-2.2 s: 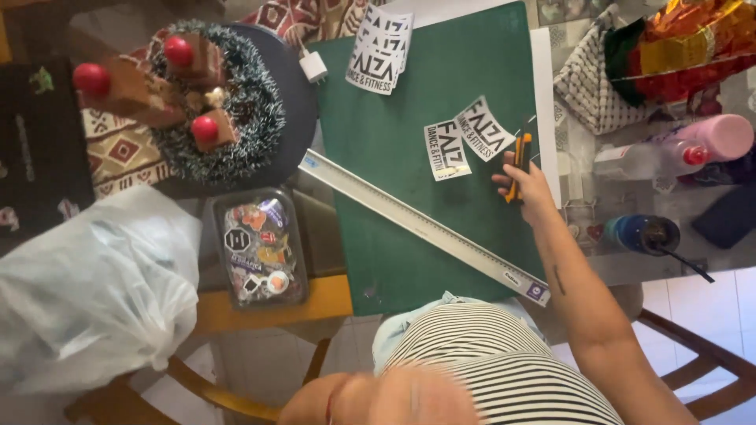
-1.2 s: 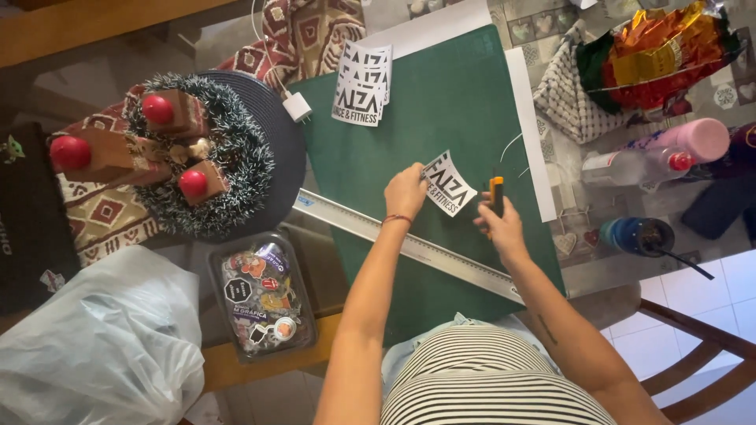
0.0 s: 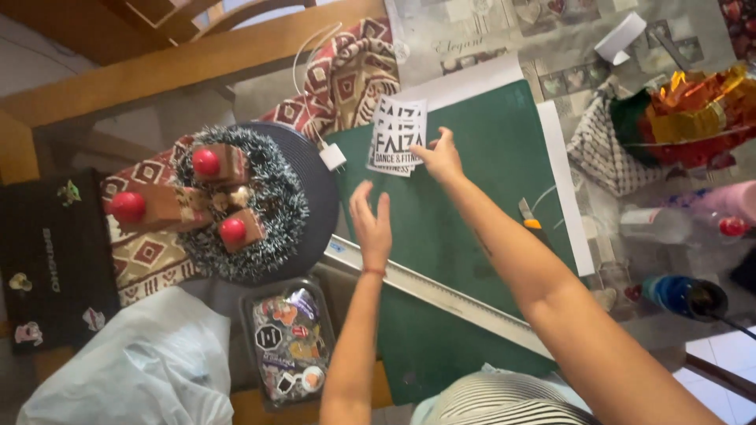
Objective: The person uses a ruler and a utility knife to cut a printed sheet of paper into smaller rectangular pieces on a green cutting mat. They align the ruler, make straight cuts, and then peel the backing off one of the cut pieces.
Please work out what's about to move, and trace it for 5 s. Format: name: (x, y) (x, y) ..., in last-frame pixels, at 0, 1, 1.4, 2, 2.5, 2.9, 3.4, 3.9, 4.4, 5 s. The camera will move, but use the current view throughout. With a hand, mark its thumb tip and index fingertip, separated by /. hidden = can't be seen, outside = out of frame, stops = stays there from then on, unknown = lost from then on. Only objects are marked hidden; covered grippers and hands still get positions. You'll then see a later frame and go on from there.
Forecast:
stack of FAIZA stickers: (398, 137) (486, 257) (509, 301) (505, 273) (496, 279) (498, 270) (504, 300) (484, 323) (512, 375) (463, 353)
left hand: (384, 196)/(371, 184) (457, 267)/(455, 243) (483, 307)/(477, 287) (473, 280)/(481, 269) (493, 288)/(473, 262) (478, 275)/(474, 249) (521, 335)/(475, 270) (476, 296)/(490, 289) (511, 367)/(516, 355) (460, 343)/(471, 338)
right hand: (409, 147)/(439, 127) (501, 265)/(504, 254) (513, 309)/(512, 299) (513, 279)/(521, 260) (498, 286)/(516, 270) (497, 283)/(515, 259) (497, 301)/(499, 294) (511, 324)/(530, 279) (512, 349)/(498, 332) (495, 336)/(496, 307)

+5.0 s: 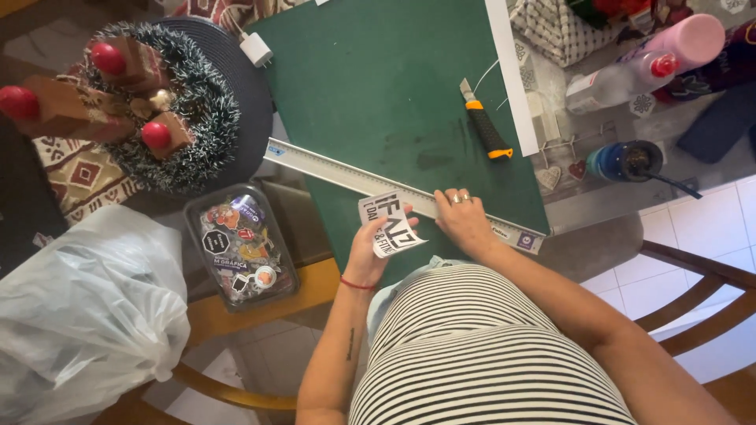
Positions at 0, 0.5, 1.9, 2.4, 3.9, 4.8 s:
long metal ruler: (404, 196) (416, 150) (491, 90) stops
stack of FAIZA stickers: (390, 224) (395, 227) (397, 206) (387, 195) (398, 175) (393, 207)
narrow white paper strip: (510, 66) (510, 66) outside outside (351, 46) (351, 46)
left hand: (388, 216)/(401, 212) (391, 217)/(410, 210) (392, 191)/(407, 190) (377, 181)/(390, 175) (390, 160)/(402, 157) (384, 190)/(403, 190)
right hand: (440, 223)/(438, 193) (476, 196)/(480, 186) (504, 4)/outside outside outside (470, 136)/(481, 108)

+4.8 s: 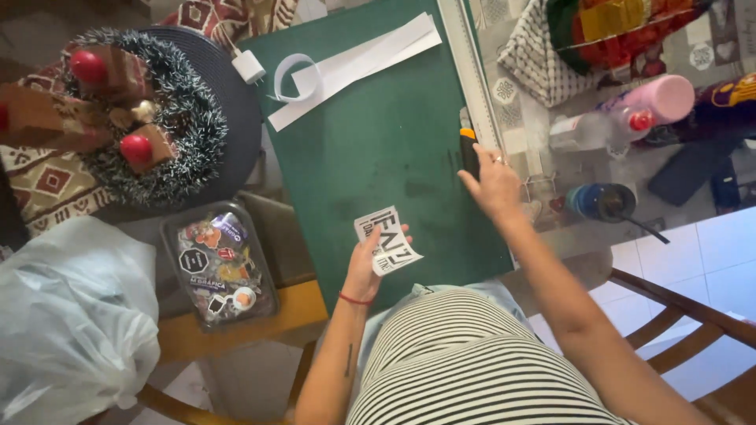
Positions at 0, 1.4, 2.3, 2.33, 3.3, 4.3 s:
orange and black utility knife: (469, 146) (477, 137) (483, 121) stops
stack of FAIZA stickers: (385, 241) (377, 255) (380, 249) (380, 248) (385, 235) (398, 238)
left hand: (378, 224)/(396, 224) (369, 241)/(390, 242) (370, 233)/(390, 233) (370, 233)/(388, 231) (369, 221)/(380, 211) (375, 251)/(359, 222)
right hand: (463, 171)/(476, 146) (476, 135)/(483, 116) (510, 90)/(513, 92) (514, 84)/(516, 89) (400, 240)/(395, 220) (415, 243)/(412, 232)

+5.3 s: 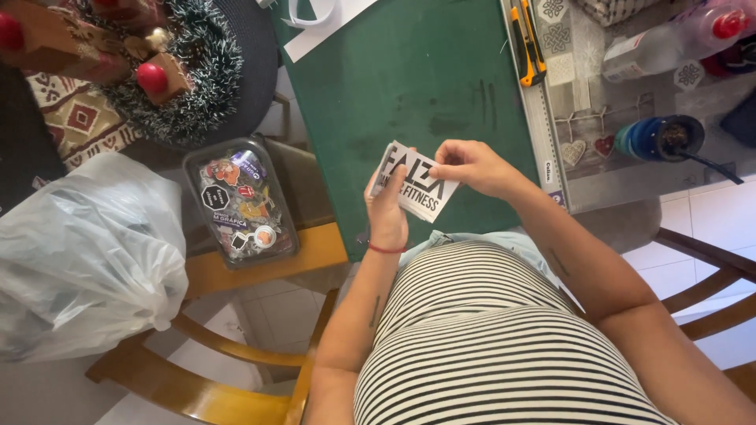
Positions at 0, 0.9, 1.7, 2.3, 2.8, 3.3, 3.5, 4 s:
stack of FAIZA stickers: (416, 182) (398, 194) (404, 194) (402, 197) (404, 195) (416, 200) stops
FAIZA sticker: (417, 182) (434, 135) (428, 118) (428, 118) hidden hidden hidden hidden
FAIZA sticker: hidden hidden (436, 152) (440, 144) (438, 129) stops
left hand: (409, 165)/(402, 150) (397, 187)/(389, 173) (401, 178)/(398, 166) (395, 183)/(397, 171) (400, 190)/(396, 173) (418, 177)/(412, 162) (417, 178)/(412, 164) (412, 174)/(404, 160)
right hand: (431, 174)/(436, 172) (449, 122)/(453, 111) (447, 153)/(440, 141) (449, 135)/(441, 126) (455, 116)/(454, 114) (441, 157)/(437, 155) (442, 146)/(438, 144) (452, 145)/(448, 154)

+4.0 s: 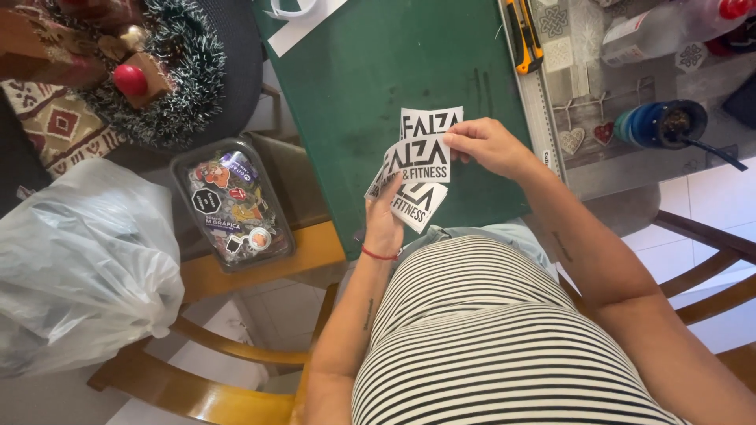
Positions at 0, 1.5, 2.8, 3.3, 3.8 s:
FAIZA sticker: (421, 159) (433, 125) hidden hidden hidden
FAIZA sticker: hidden (414, 168) (434, 122) (434, 122) hidden
FAIZA sticker: hidden hidden (413, 189) (433, 147) (439, 130)
left hand: (406, 174)/(397, 159) (399, 176)/(395, 159) (412, 188)/(405, 172) (410, 182)/(405, 166) (405, 193)/(402, 171)
right hand: (446, 141)/(442, 150) (436, 160)/(442, 160) (427, 146)/(445, 148) (447, 138)/(444, 129) (451, 117)/(447, 102)

